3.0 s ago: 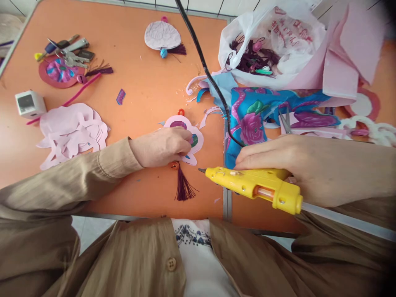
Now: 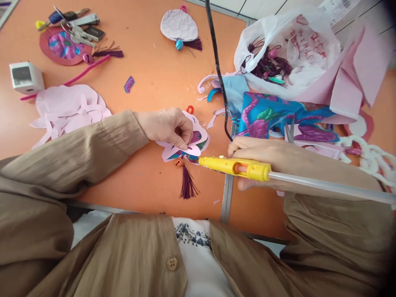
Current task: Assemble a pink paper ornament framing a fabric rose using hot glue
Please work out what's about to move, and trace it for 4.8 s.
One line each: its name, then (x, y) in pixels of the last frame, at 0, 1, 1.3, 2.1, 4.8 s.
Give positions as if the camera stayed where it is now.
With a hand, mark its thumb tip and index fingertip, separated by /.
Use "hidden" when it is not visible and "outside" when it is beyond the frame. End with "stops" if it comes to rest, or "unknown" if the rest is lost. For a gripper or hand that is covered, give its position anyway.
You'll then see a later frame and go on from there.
right hand: (233, 186)/(243, 174) (228, 185)/(242, 178) (228, 185)/(245, 177) (227, 188)/(247, 181) (222, 184)/(233, 180)

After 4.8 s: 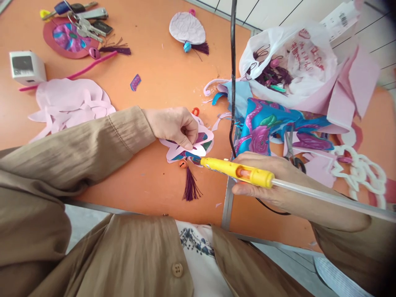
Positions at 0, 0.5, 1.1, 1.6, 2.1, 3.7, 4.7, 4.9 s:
yellow hot glue gun: (238, 171) (241, 177) (242, 176) (240, 177) (242, 176) (212, 162) (280, 105) (295, 92)
right hand: (229, 186)/(237, 183) (231, 192)/(244, 189) (231, 191)/(243, 189) (230, 191)/(244, 188) (232, 191)/(246, 189) (201, 180)/(219, 174) unknown

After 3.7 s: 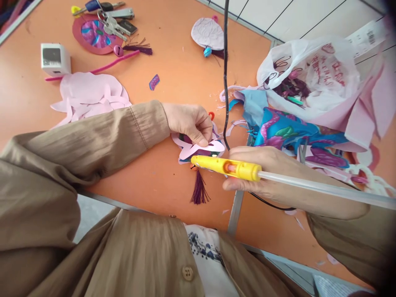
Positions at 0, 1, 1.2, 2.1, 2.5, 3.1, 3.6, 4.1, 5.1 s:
yellow hot glue gun: (226, 167) (309, 115) (330, 102) (253, 103) stops
pink paper frame ornament with fabric rose: (201, 144) (205, 143) (206, 143) (206, 144) (208, 143) (209, 146) (208, 145) (209, 147) (202, 142)
left hand: (213, 154)/(200, 146) (206, 154)/(200, 147) (204, 154)/(199, 150) (201, 154)/(198, 153) (204, 156)/(201, 154) (201, 151)/(203, 153) (202, 151)/(202, 152) (203, 153)/(204, 155) (180, 140)/(181, 149)

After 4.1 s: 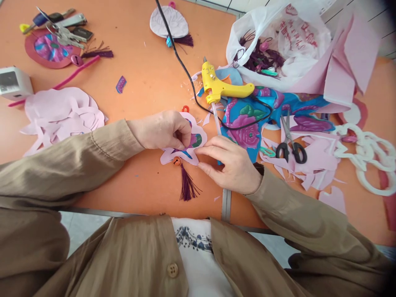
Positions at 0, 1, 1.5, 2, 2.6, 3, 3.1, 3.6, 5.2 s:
pink paper frame ornament with fabric rose: (186, 140) (180, 137) (180, 137) (181, 138) (180, 139) (178, 137) stops
left hand: (183, 147)/(183, 149) (157, 139)/(163, 148) (160, 141)/(165, 146) (166, 147)/(163, 154) (170, 150)/(165, 158) (159, 136)/(161, 142) (158, 145)/(160, 151) (155, 149)/(164, 150) (176, 146)/(169, 155)
right hand: (198, 160)/(192, 155) (182, 153)/(178, 152) (181, 154)/(176, 150) (181, 155)/(183, 156) (169, 158)/(175, 156) (176, 152)/(180, 160) (176, 152)/(181, 160) (179, 152)/(187, 160) (177, 154)/(175, 154)

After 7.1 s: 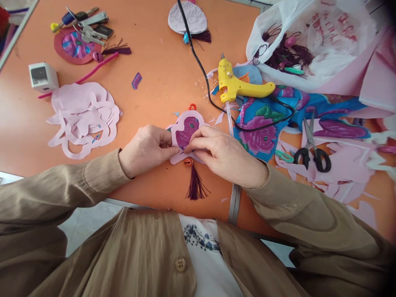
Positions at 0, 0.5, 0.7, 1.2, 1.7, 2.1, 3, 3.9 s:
left hand: (182, 150)/(174, 157) (182, 151)/(173, 158) (182, 151)/(173, 157) (183, 152)/(172, 158) (180, 150)/(174, 156) (178, 149)/(172, 157) (180, 151)/(173, 157) (184, 135)/(175, 145)
right hand: (192, 148)/(185, 155) (192, 148)/(183, 154) (193, 148)/(181, 157) (192, 150)/(179, 157) (197, 147)/(183, 153) (207, 145)/(189, 144) (191, 150)/(191, 152) (210, 142)/(186, 144)

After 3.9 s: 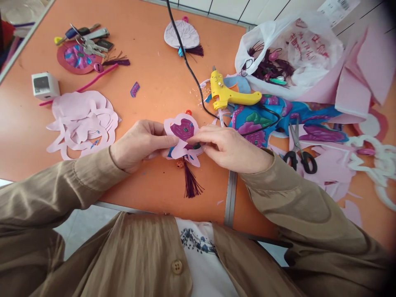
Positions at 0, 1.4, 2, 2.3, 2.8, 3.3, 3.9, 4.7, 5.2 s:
left hand: (180, 140)/(172, 149) (173, 141)/(181, 152) (174, 144)/(183, 152) unknown
right hand: (205, 146)/(183, 148) (202, 138)/(195, 144) (201, 137)/(203, 134) (204, 137)/(204, 135) (197, 146)/(190, 153) (203, 149)/(202, 157) (199, 148)/(195, 154) (196, 144)/(182, 141) (196, 145)/(182, 142)

